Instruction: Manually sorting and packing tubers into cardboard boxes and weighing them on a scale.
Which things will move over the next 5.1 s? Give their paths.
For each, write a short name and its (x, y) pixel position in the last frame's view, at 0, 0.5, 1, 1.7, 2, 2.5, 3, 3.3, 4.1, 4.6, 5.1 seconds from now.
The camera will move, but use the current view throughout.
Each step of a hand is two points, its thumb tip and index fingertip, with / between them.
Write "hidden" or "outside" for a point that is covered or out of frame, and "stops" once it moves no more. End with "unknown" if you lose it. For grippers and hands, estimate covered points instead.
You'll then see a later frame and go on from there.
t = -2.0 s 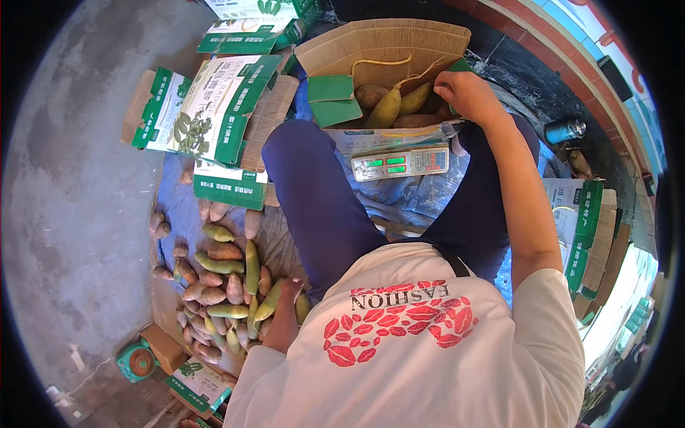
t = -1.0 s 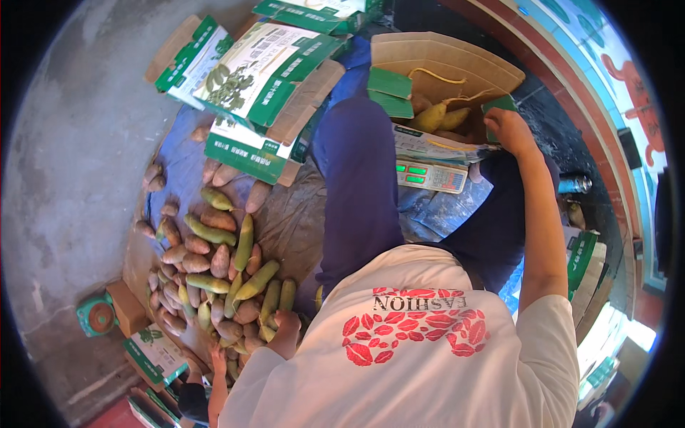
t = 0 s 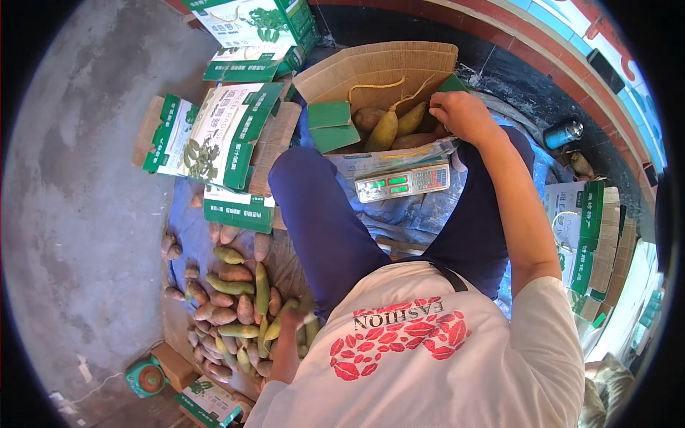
green and white carton filled with tubers: (383, 112) (383, 112) (383, 112) (383, 112) (383, 112) (383, 112) (383, 112) (379, 102) (425, 104) (526, 166) (542, 193)
long green radish: (307, 320) (253, 143) (393, 125) (532, 223) stops
left hand: (304, 303)/(295, 303) (237, 185)/(220, 170) (370, 134)/(367, 99) (281, 84)/(289, 106) (276, 75)/(291, 103) (292, 67)/(312, 97) (374, 121)/(361, 121) (361, 165)/(359, 152) (356, 134)/(356, 133) (474, 130)/(475, 126) (367, 82)/(369, 80)
right hand: (436, 111)/(441, 109) (442, 105)/(447, 104) (442, 110)/(447, 109) (436, 99)/(436, 107) (445, 93)/(451, 100) (465, 84)/(471, 91) (443, 68)/(448, 68) (418, 54)/(416, 34) (473, 81)/(475, 80) (573, 190)/(576, 193) (578, 220)/(582, 222)

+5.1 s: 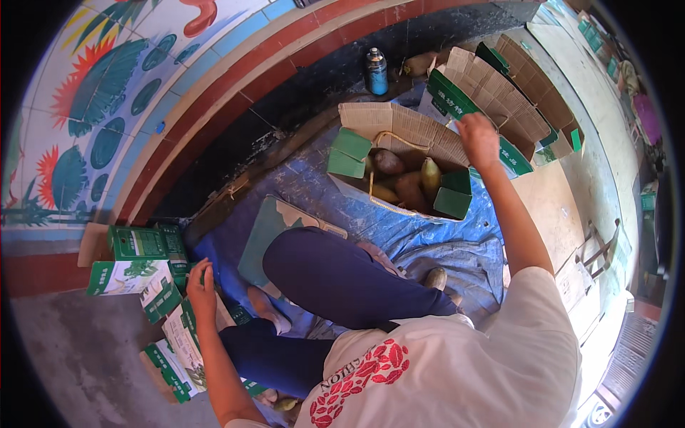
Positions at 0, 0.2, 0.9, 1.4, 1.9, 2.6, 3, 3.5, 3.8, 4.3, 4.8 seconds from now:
green and white carton filled with tubers: (400, 166) (400, 166) (400, 166) (400, 166) (400, 166) (386, 183) (398, 172) (430, 175) (481, 176) (531, 190) (526, 202)
empty green and white carton with yellow handles: (476, 112) (477, 115) (461, 73) (222, 122) (223, 256) (230, 249) (229, 245) stops
left hand: (211, 270)/(211, 265) (216, 276)/(217, 271) (216, 291)/(216, 287) (200, 298)/(200, 292) (208, 301)/(184, 297) (227, 306)/(220, 306) (224, 304)/(217, 305) (218, 301)/(212, 299) (212, 297)/(205, 293) (210, 299)/(201, 295) (214, 303)/(208, 301)
right hand: (458, 129)/(464, 125) (488, 129)/(494, 109) (500, 84)/(508, 85) (285, 109)/(269, 105) (240, 240)/(238, 241) (403, 117)/(400, 100) (442, 138)/(447, 131) (482, 160)/(489, 159) (530, 180)/(535, 179) (581, 175)/(583, 177) (529, 108)/(535, 103)

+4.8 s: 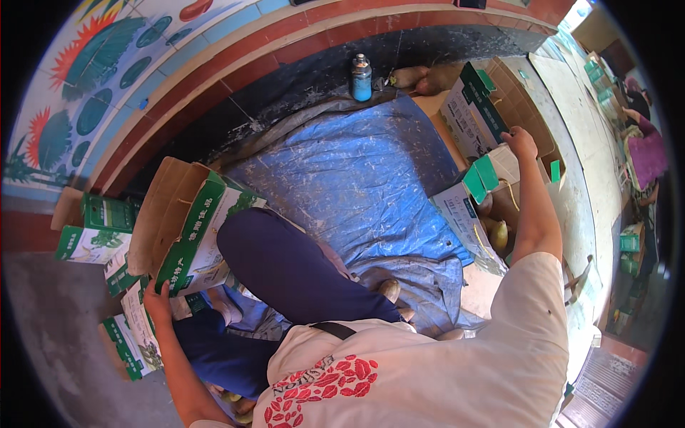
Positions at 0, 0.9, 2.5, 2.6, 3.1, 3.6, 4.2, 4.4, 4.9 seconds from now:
empty carton printed Green Radish: (495, 116) (501, 91) (465, 102) (448, 99) (341, 137) (305, 115) (296, 108) stops
empty white radish carton with brown flaps: hidden hidden hidden hidden (453, 131) (453, 131) (453, 131) (452, 128) (465, 117)
right hand: (507, 132)/(515, 127) (561, 124)/(565, 119) (512, 138)/(513, 134) (503, 134)/(504, 130) (409, 108)/(408, 101) (360, 118)/(354, 113) (444, 137)/(448, 130) (446, 141)/(449, 132) (485, 106)/(490, 101)

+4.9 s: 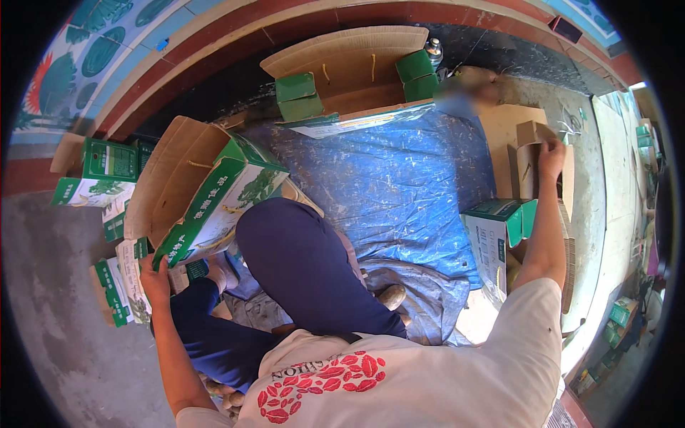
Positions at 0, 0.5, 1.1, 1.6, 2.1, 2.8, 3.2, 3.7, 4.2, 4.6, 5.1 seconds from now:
empty green and white carton with yellow handles: (203, 195) (200, 190) (190, 204) (190, 209) (190, 208) (190, 204) (189, 203) (189, 201) (189, 202) stops
empty white radish carton with brown flaps: (541, 166) (517, 133) (448, 192) (426, 211) (248, 283) (284, 218) (302, 211) (308, 201) (305, 203) (302, 207) (303, 216)
left hand: (165, 258)/(159, 254) (173, 253)/(166, 251) (178, 255)/(171, 253) stops
right hand: (546, 142)/(553, 139) (597, 136)/(599, 147) (498, 156)/(515, 144) (461, 169)/(473, 162) (353, 161)/(359, 156) (338, 171)/(342, 161) (391, 173)/(394, 156) (385, 167)/(389, 161) (407, 168)/(407, 157) (419, 161)/(415, 157) (423, 164)/(423, 161)

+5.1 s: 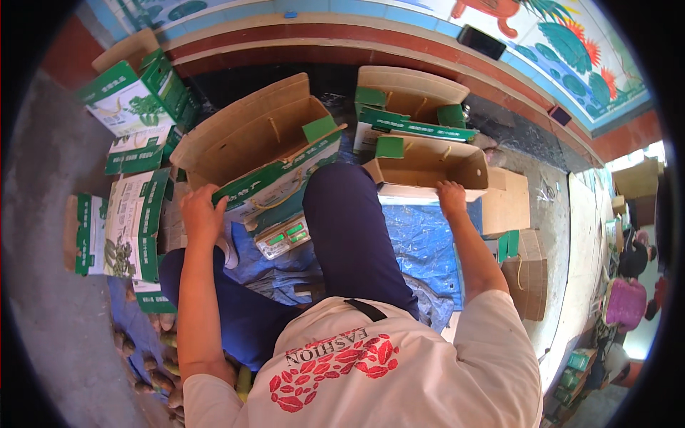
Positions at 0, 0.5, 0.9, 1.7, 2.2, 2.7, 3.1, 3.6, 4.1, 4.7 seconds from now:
empty white radish carton with brown flaps: (428, 169) (446, 175) (438, 103) (144, 112) (95, 200) (102, 204) (108, 190) (102, 201) (104, 197) (107, 203)
left hand: (227, 199)/(220, 194) (231, 191)/(219, 174) (229, 185)/(202, 160) (110, 220)/(113, 199) (95, 281)/(95, 267) (91, 241)/(97, 245) (86, 223)/(99, 235) (79, 228)/(94, 232) (97, 238)/(98, 249) (221, 310)/(222, 308)
right hand: (442, 192)/(442, 190) (485, 206)/(488, 199) (505, 161)/(501, 149) (170, 163)/(141, 164) (267, 161)/(233, 157) (332, 172)/(318, 162) (339, 177)/(327, 169) (336, 179)/(325, 172) (335, 182)/(326, 176) (293, 183)/(279, 177)

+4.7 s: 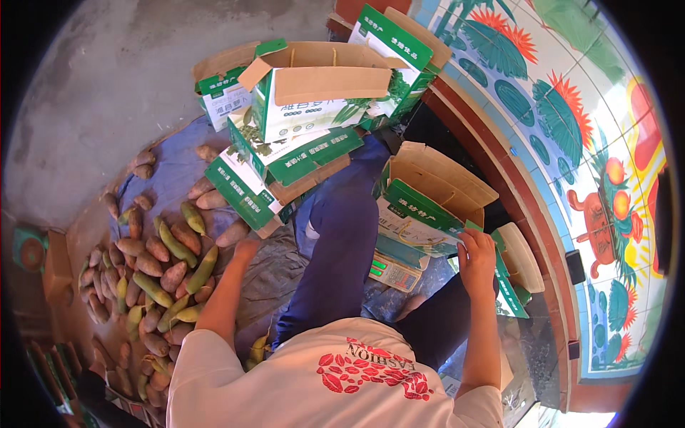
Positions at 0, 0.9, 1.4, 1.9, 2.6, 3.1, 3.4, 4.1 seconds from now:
left hand: (258, 245)/(259, 245) (260, 293)/(258, 296) (258, 299)/(255, 302) (250, 304)/(247, 307) (242, 326)/(241, 329) (257, 356)/(249, 348) (266, 368)/(261, 361) (242, 376)/(236, 362)
right hand: (465, 246)/(466, 235) (436, 223)/(437, 216) (437, 228)/(436, 222) (432, 225)/(433, 216) (431, 221)/(434, 213) (436, 219)/(437, 210) (438, 219)/(438, 210) (442, 211)/(444, 206)

